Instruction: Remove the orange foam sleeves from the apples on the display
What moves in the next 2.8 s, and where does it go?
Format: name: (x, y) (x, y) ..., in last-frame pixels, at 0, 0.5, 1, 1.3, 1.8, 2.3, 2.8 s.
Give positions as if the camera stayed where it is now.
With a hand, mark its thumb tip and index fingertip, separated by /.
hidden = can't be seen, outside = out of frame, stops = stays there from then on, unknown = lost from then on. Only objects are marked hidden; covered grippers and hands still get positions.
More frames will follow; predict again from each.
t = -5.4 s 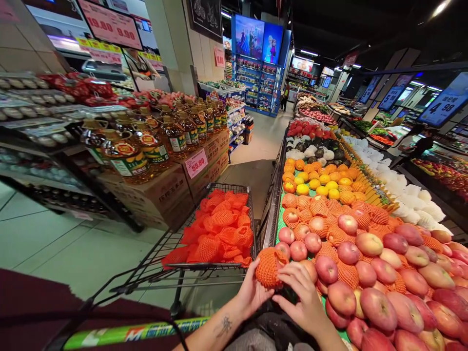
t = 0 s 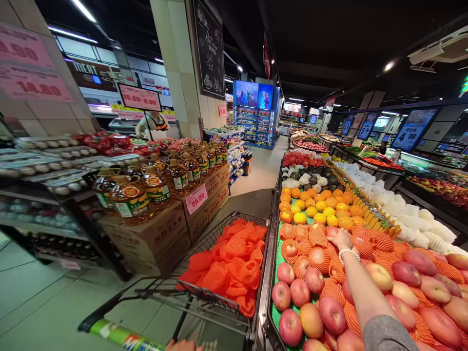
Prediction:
apple in orange foam sleeve: (287, 232) (287, 232) (283, 229) (288, 225) (277, 259) (255, 330) (252, 337)
shopping cart with green handle: hidden hidden (222, 270) (223, 273) (219, 274) (209, 281) (209, 281)
right hand: (330, 233)/(336, 230) (284, 231)/(288, 224) (283, 229)/(284, 224) (285, 229)/(292, 219) unknown

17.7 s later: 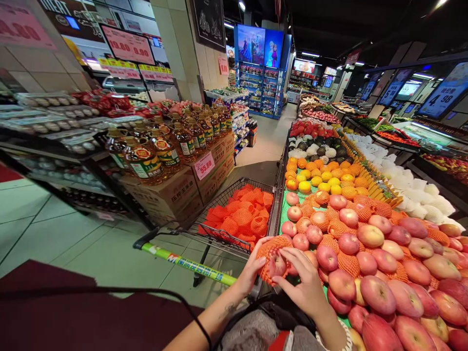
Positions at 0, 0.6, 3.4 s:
apple in orange foam sleeve: (275, 260) (271, 270) hidden
apple in orange foam sleeve: (322, 199) (322, 199) (316, 188)
left hand: (265, 258)/(272, 241) (272, 271)/(274, 250) (224, 254)/(225, 245)
right hand: (275, 276)/(276, 253) (280, 291)/(276, 257) (312, 190)/(318, 185)

